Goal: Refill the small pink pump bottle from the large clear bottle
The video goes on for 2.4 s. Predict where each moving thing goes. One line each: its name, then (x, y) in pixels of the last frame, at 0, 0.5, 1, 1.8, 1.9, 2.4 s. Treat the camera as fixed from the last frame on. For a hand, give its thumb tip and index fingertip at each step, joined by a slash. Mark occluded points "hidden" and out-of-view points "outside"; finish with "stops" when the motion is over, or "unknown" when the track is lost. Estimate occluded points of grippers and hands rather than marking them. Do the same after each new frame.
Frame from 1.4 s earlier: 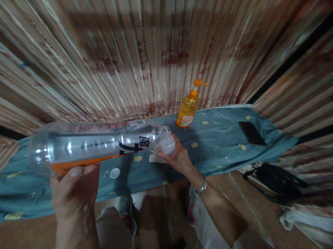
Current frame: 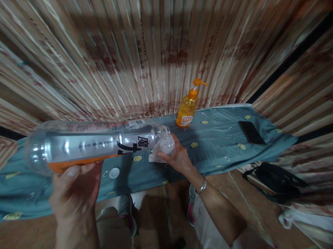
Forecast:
left hand: (84, 160)/(76, 152) (84, 160)/(74, 154) (83, 161)/(65, 146) (82, 160)/(75, 151) (81, 162)/(75, 154) (81, 159)/(74, 149)

